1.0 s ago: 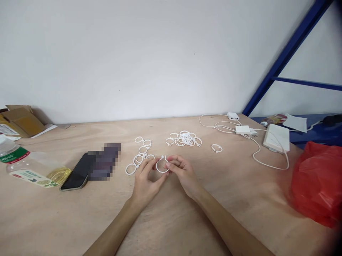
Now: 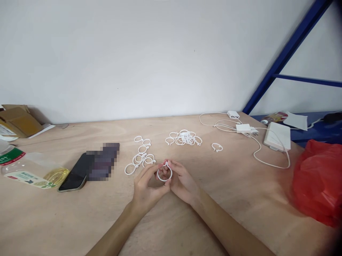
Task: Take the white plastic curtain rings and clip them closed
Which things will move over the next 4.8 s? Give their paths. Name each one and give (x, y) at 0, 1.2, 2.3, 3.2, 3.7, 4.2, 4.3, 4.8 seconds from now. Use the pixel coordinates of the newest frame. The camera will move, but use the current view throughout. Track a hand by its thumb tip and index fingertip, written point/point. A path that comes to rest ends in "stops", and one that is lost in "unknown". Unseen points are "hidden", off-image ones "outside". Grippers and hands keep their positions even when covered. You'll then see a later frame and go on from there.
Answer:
white plastic curtain ring: (165, 172) (148, 163) (144, 162) stops
white plastic curtain ring: (217, 146) (213, 150) (160, 171) (161, 171) (159, 169) (152, 168) stops
white plastic curtain ring: (169, 141) (169, 141) (169, 141) (169, 141) (169, 141) (169, 147) (165, 154) (167, 161)
left hand: (165, 176)/(165, 165) (154, 168)/(157, 157) (166, 174)/(165, 165) (163, 172)/(165, 169) (162, 172)/(161, 162) (158, 169)/(158, 157) (160, 169)/(157, 154) (133, 155)/(120, 146)
right hand: (167, 161)/(166, 165) (209, 153)/(204, 147) (167, 160)/(163, 162) (166, 161)/(165, 168) (171, 155)/(167, 151) (171, 150)/(168, 152) (167, 154)/(165, 160) (169, 160)/(172, 168)

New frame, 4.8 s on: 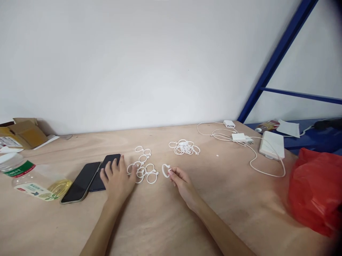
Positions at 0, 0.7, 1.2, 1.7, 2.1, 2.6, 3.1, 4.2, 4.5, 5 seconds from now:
white plastic curtain ring: (166, 171) (162, 177) (166, 183) (159, 175) stops
white plastic curtain ring: hidden (180, 151) (180, 151) (180, 151) (181, 158) (159, 169) (163, 178) (161, 183) stops
white plastic curtain ring: hidden hidden hidden hidden hidden hidden hidden (187, 159) (189, 157) (175, 158)
left hand: (135, 165)/(122, 157) (166, 182)/(161, 171) (171, 186)/(172, 178) (158, 181)/(162, 170) (162, 185)/(167, 176) (157, 173)/(155, 166) (164, 180)/(161, 174) (163, 185)/(167, 174) stops
right hand: (168, 170)/(171, 178) (167, 172)/(166, 173) (169, 171)/(168, 179) (177, 167)/(175, 159) (177, 165)/(177, 159) (161, 173)/(158, 175) (164, 168)/(163, 177) (185, 162)/(182, 162) (187, 157)/(183, 157) (177, 157)/(174, 165)

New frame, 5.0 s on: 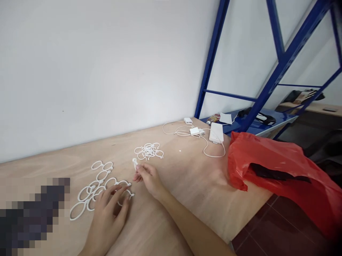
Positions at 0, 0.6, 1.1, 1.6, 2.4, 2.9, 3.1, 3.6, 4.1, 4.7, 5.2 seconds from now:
white plastic curtain ring: (136, 166) (127, 172) (133, 177) (131, 182) (121, 182) hidden hidden hidden hidden hidden hidden
white plastic curtain ring: hidden hidden hidden hidden (147, 159) (144, 164) (139, 176) (134, 184) (134, 186) (119, 181) hidden
white plastic curtain ring: hidden hidden hidden hidden hidden hidden (141, 165) (141, 165) (141, 165) (149, 168) (138, 174)
left hand: (128, 198)/(129, 187) (130, 178)/(124, 168) (134, 183)/(131, 173) (133, 186)/(132, 173) (135, 186)/(129, 173) (132, 183)/(130, 171) (141, 189)/(136, 169) (140, 186)/(140, 187) (141, 186)/(141, 184) (124, 184)/(123, 173) (131, 181)/(134, 176)
right hand: (137, 164)/(136, 173) (130, 173)/(126, 178) (132, 170)/(129, 172) (133, 171)/(132, 174) (145, 168)/(143, 160) (148, 164)/(146, 164) (140, 169)/(142, 175) (133, 179)/(130, 179) (133, 179)/(131, 185) (149, 174)/(148, 174) (138, 176)/(139, 178)

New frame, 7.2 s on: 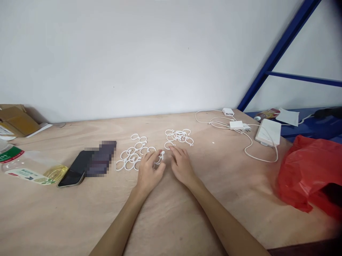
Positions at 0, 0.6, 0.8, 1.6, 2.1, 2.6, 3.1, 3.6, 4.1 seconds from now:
white plastic curtain ring: (169, 145) (166, 152) (165, 151) (167, 158) (170, 160) (161, 160) hidden hidden hidden
white plastic curtain ring: hidden hidden hidden (190, 141) (190, 141) (190, 141) (188, 144) (169, 160) (165, 159)
left hand: (160, 161)/(163, 150) (162, 161)/(163, 149) (164, 161)/(161, 150) (169, 162)/(167, 152) (174, 166)/(171, 154) (161, 164)/(165, 154) (158, 164)/(165, 153) (169, 165)/(170, 152) (166, 161)/(166, 153)
right hand: (172, 156)/(167, 146) (170, 156)/(164, 155) (168, 157)/(162, 155) (171, 148)/(167, 148) (171, 151)/(172, 157) (181, 147)/(179, 143) (190, 148)/(188, 146) (171, 157)/(174, 161) (169, 155)/(165, 154)

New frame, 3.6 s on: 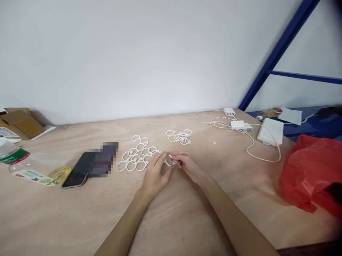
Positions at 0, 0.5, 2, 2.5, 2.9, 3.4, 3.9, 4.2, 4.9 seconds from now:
white plastic curtain ring: (170, 161) (166, 160) (159, 158) hidden hidden hidden hidden hidden hidden
white plastic curtain ring: hidden hidden (185, 148) (188, 150) (188, 149) (172, 160) (169, 164) (166, 162) (161, 166)
white plastic curtain ring: hidden hidden hidden hidden hidden (189, 146) (189, 146) (189, 146) (171, 156)
left hand: (170, 165)/(172, 153) (168, 162)/(168, 154) (162, 162)/(166, 153) (162, 162)/(166, 153) (167, 164)/(169, 154) (174, 164)/(171, 157) (172, 164)/(168, 164) (169, 163)/(167, 156) (169, 164)/(168, 149)
right hand: (172, 158)/(176, 162) (170, 155)/(167, 154) (186, 151)/(186, 147) (189, 156)/(186, 148) (187, 145)/(187, 145) (174, 151)/(172, 155) (170, 155)/(169, 159) (179, 152)/(177, 151) (180, 160)/(171, 156)

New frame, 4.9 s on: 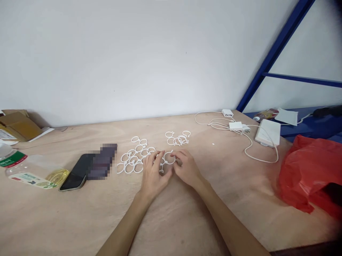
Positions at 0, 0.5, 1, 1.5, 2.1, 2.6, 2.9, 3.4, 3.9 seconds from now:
white plastic curtain ring: (169, 158) (165, 162) (169, 163) (164, 162) (159, 159) hidden hidden hidden hidden
white plastic curtain ring: (172, 142) (172, 142) (172, 142) (172, 142) (170, 141) (162, 157) (164, 163) (168, 164) (161, 164)
left hand: (168, 166)/(166, 151) (168, 164)/(167, 155) (169, 166)/(171, 162) (165, 166)/(166, 156) (160, 165)/(163, 154) (165, 165)/(162, 149) (167, 167)/(170, 154) (175, 167)/(174, 164) (163, 165)/(164, 156)
right hand: (178, 161)/(170, 158) (172, 157)/(168, 149) (170, 157)/(168, 159) (169, 155)/(166, 154) (169, 150)/(170, 144) (168, 159)/(161, 160) (170, 162)/(166, 162) (171, 157)/(168, 159) (176, 153)/(173, 149)

